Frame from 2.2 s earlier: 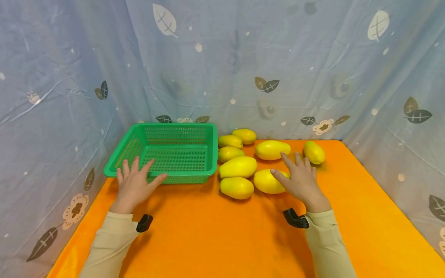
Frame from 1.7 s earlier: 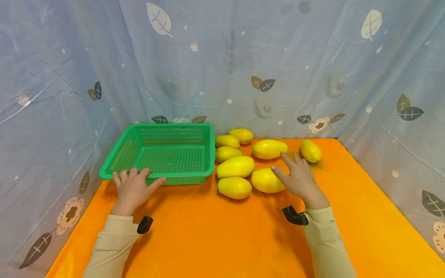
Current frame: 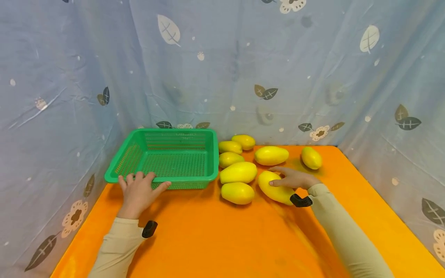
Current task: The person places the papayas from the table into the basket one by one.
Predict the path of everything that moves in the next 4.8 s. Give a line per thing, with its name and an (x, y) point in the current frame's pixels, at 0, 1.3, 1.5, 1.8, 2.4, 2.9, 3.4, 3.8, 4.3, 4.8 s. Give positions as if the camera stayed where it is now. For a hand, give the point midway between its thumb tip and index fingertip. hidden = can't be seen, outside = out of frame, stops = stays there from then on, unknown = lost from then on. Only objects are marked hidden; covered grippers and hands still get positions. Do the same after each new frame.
yellow papaya: (277, 188) (147, 160) stops
long yellow papaya: (238, 173) (238, 173) (238, 173) (238, 173) (238, 173) (238, 173) (238, 173) (237, 175) (240, 172) (243, 155)
right hand: (270, 177) (187, 152) (188, 151) (190, 150) (245, 132) (265, 152) (257, 158) (248, 163) (252, 159) (258, 142)

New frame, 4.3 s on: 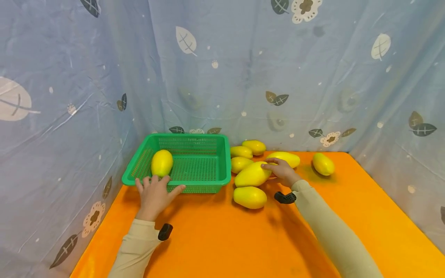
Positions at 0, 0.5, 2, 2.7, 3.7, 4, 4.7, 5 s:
long yellow papaya: (253, 175) (257, 158) (189, 174) stops
yellow papaya: (250, 198) (250, 198) (250, 198) (250, 198) (252, 192) (250, 156) (208, 148) (196, 158)
right hand: (264, 164) (270, 146) (229, 144) (260, 161) (251, 183) (251, 148) (212, 140) (207, 149)

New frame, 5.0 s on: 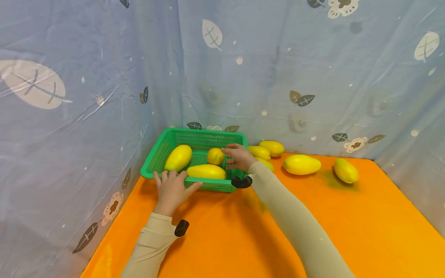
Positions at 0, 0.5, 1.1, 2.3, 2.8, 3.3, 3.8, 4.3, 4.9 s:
yellow papaya: (346, 171) (346, 171) (346, 171) (346, 171) (334, 161) (321, 151) (308, 140) (251, 136) (226, 154)
right hand: (225, 147) (222, 152) (281, 141) (368, 163) unknown

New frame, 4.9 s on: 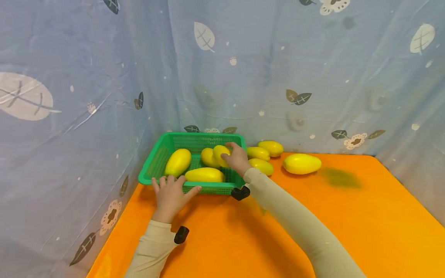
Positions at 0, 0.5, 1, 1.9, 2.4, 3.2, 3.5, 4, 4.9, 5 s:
yellow papaya: (223, 156) (217, 164) (220, 163) (227, 165) stops
yellow papaya: (302, 164) (302, 164) (302, 164) (302, 164) (300, 163) (300, 164) (299, 154) (236, 139) (209, 155) (208, 153)
right hand: (224, 150) (218, 162) (221, 156) (322, 143) (311, 155) (307, 154) (304, 142) (242, 128) (217, 145) (217, 146)

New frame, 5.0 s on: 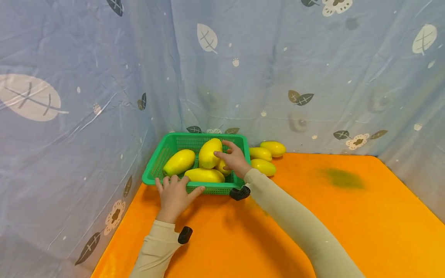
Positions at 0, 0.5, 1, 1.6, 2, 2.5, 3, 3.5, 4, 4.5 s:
yellow papaya: (263, 168) (263, 168) (263, 168) (263, 168) (263, 168) (263, 168) (262, 169) (259, 169) (268, 159) (256, 138)
right hand: (219, 146) (238, 140) (293, 135) (289, 151) (280, 157) (273, 161) (268, 164) (260, 165) (273, 154) (259, 134)

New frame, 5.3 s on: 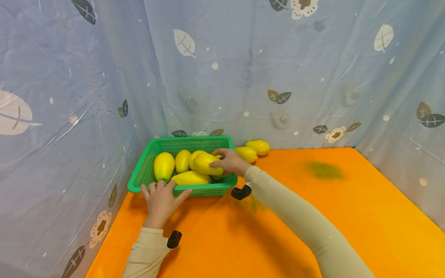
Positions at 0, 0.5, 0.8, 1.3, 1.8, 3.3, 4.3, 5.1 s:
yellow papaya: (208, 164) (210, 167) (220, 175) stops
yellow papaya: (246, 154) (246, 154) (246, 154) (246, 154) (246, 154) (247, 154) (249, 152) (231, 127)
right hand: (211, 159) (213, 160) (226, 151) (267, 131) (277, 138) (255, 151) (257, 148) (238, 123)

